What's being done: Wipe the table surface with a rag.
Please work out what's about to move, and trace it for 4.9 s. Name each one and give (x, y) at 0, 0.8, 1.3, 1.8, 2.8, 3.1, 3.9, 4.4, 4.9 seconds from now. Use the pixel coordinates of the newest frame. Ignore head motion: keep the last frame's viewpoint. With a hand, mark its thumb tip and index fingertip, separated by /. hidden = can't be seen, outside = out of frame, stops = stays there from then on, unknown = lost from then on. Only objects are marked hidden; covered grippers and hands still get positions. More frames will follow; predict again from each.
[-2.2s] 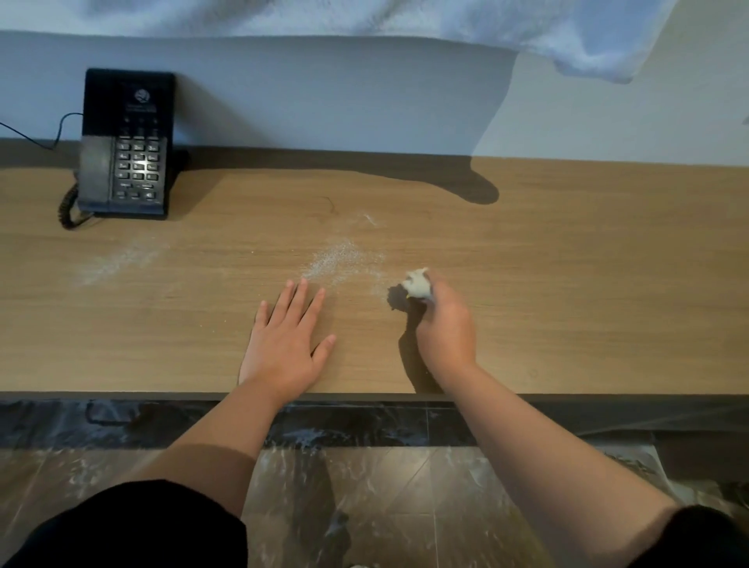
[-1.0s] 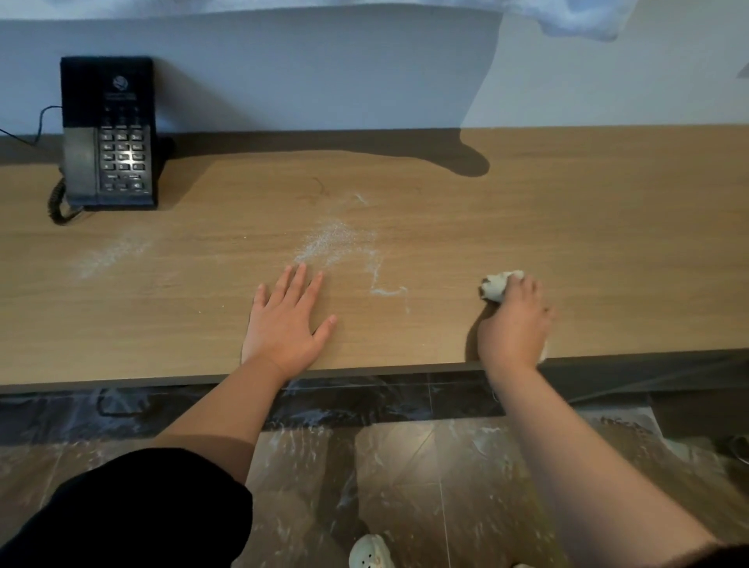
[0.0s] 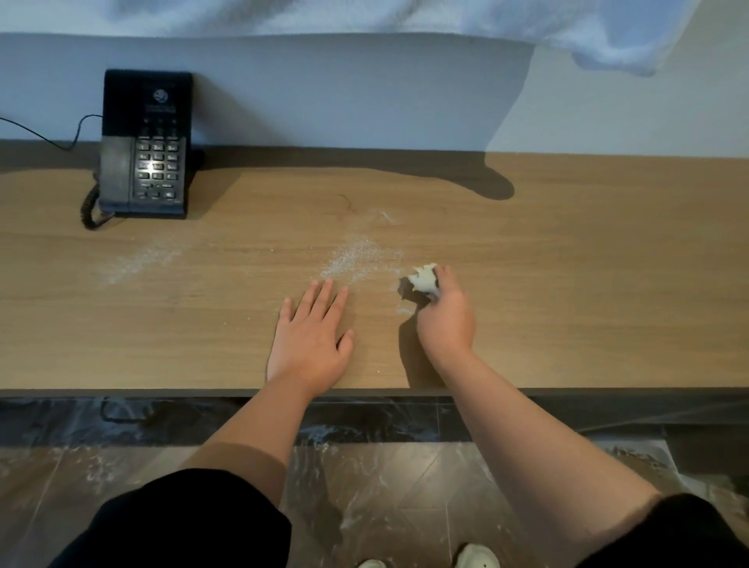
crumpled white rag: (424, 280) (376, 269) (408, 192) (367, 255) (327, 186) (353, 252) (455, 191) (400, 221) (483, 166)
left hand: (350, 323)/(341, 278) (321, 271)/(307, 237) (323, 270)/(310, 240) (321, 270)/(308, 239) (319, 271)/(307, 237) (315, 274)/(304, 238) (317, 275)/(304, 240) (323, 265)/(302, 232) (323, 215)/(308, 191)
right hand: (434, 305)/(442, 261) (401, 277)/(374, 246) (420, 206)/(414, 182) (386, 259)/(360, 230) (349, 189)/(323, 178) (376, 245)/(341, 239) (466, 213)/(460, 182) (417, 233)/(399, 207) (483, 173)/(490, 169)

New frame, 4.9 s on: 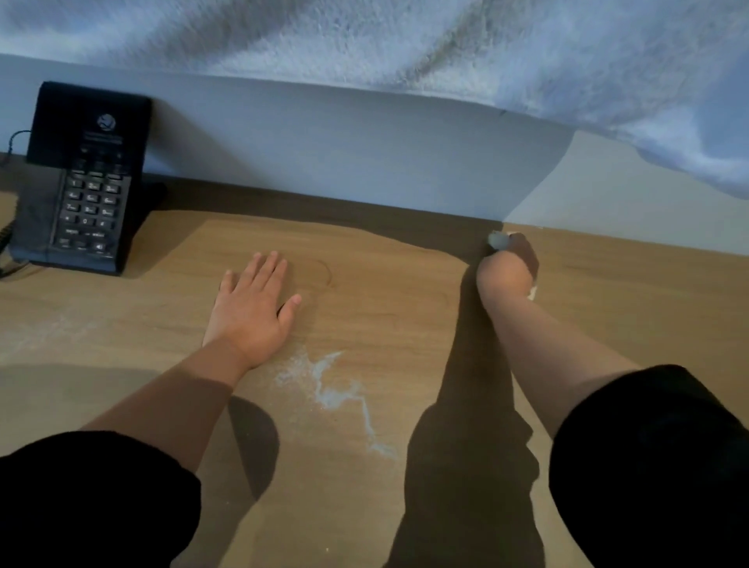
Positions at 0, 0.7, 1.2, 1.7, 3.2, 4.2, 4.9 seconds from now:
crumpled white rag: (500, 241) (490, 235) (352, 216) (367, 255) (338, 321) (400, 290) (428, 297)
left hand: (295, 290)/(282, 253) (296, 290)/(282, 253) (288, 291)/(280, 252) (279, 299)/(281, 253) (280, 297)/(280, 253) (282, 297)/(281, 253) (280, 314)/(274, 271)
right hand: (498, 251)/(507, 245) (486, 262)/(500, 234) (368, 235)/(360, 198) (393, 263)/(367, 242) (366, 328)/(333, 295) (423, 317)/(410, 268) (448, 319)/(440, 281)

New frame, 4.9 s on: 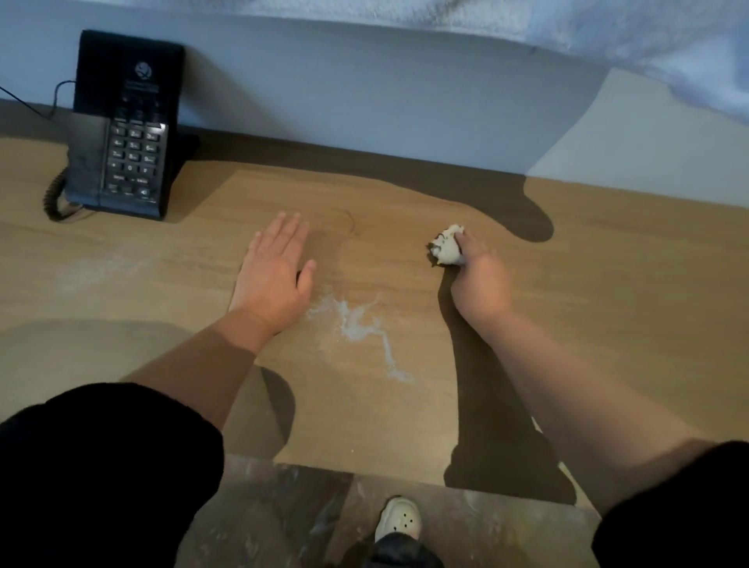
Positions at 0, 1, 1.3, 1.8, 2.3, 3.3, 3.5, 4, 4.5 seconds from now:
crumpled white rag: (447, 247) (420, 345) (469, 342) (390, 367) (437, 289) (331, 263) (321, 299) (405, 260) (341, 350)
left hand: (308, 258)/(302, 218) (297, 375)/(288, 320) (293, 375)/(287, 319) (293, 374)/(288, 321) (292, 374)/(288, 320) (288, 374)/(283, 318) stops
right hand: (466, 268)/(459, 232) (426, 379)/(452, 329) (473, 395)/(494, 335) (390, 410)/(435, 358) (451, 318)/(453, 272) (358, 272)/(324, 251) (346, 299)/(310, 286) (431, 280)/(398, 250) (373, 354)/(339, 319)

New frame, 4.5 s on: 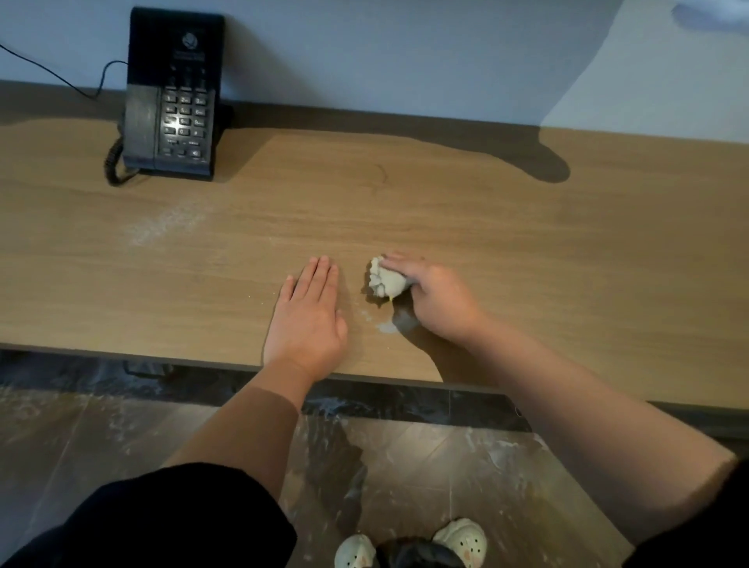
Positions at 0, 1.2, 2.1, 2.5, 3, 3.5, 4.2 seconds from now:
crumpled white rag: (387, 280) (442, 274) (352, 369) (426, 267) (352, 263) (419, 305) (439, 274)
left hand: (340, 302)/(332, 254) (341, 304)/(335, 255) (312, 305)/(305, 258) stops
right hand: (417, 281)/(384, 253) (458, 292)/(448, 253) (380, 372)/(342, 343) (439, 278)/(418, 254) (379, 263)/(344, 244) (437, 313)/(407, 283) (461, 295)/(449, 247)

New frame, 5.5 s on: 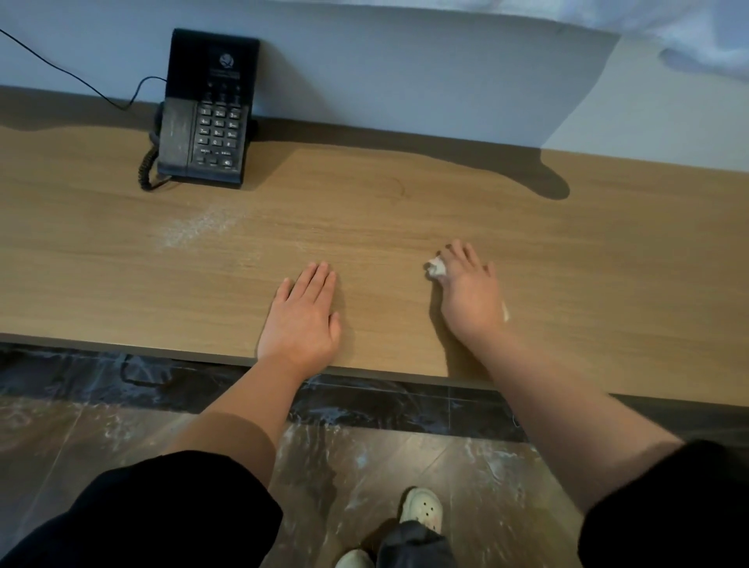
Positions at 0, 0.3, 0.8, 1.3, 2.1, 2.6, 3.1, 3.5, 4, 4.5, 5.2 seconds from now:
crumpled white rag: (438, 268) (393, 288) (418, 205) (454, 155) (424, 161) (357, 183) (348, 143) (316, 216) (372, 180) (292, 139) (294, 201)
left hand: (337, 304)/(331, 262) (338, 304)/(329, 259) (292, 236)/(281, 199) (302, 218)/(289, 186) (300, 221)/(290, 189) (299, 220)/(290, 189) (299, 219)/(290, 190) (298, 220)/(284, 185) (215, 241)/(201, 213) (212, 239)/(205, 209) (216, 247)/(205, 212)
right hand: (447, 271)/(447, 242) (396, 291)/(391, 263) (431, 214)/(435, 185) (462, 165)/(461, 161) (436, 171)/(436, 152) (370, 185)/(357, 162) (361, 147)/(348, 132) (335, 217)/(310, 201) (384, 188)/(380, 171) (302, 140)/(299, 138) (307, 208)/(287, 192)

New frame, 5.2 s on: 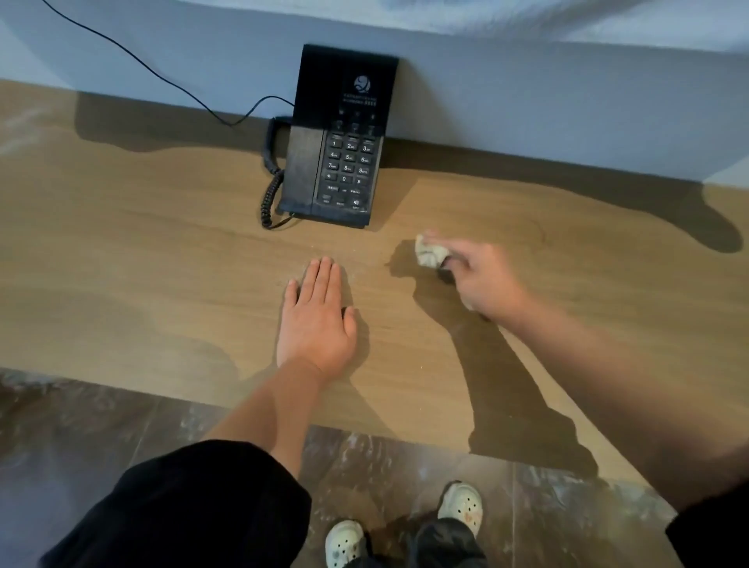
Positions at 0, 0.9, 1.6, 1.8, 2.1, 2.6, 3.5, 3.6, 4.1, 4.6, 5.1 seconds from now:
crumpled white rag: (432, 253) (525, 308) (564, 367) (510, 370) (414, 347) (473, 279) (380, 294) (367, 326) (382, 315) (352, 447) (358, 348)
left hand: (347, 300)/(332, 258) (347, 300)/(332, 257) (340, 361)/(335, 305) (333, 368)/(329, 308) (332, 368)/(328, 305) (328, 364)/(323, 302) (322, 356)/(322, 301) (319, 358)/(322, 301) (322, 350)/(320, 299) (316, 351)/(318, 302) (315, 349)/(319, 301)
right hand: (448, 262)/(423, 241) (544, 334)/(537, 293) (573, 398)/(576, 352) (508, 406)/(540, 359) (418, 380)/(451, 332) (480, 288)/(489, 267) (383, 299)/(381, 272) (370, 328)/(363, 300) (389, 317)/(383, 289) (364, 448)/(341, 428) (361, 350)/(344, 324)

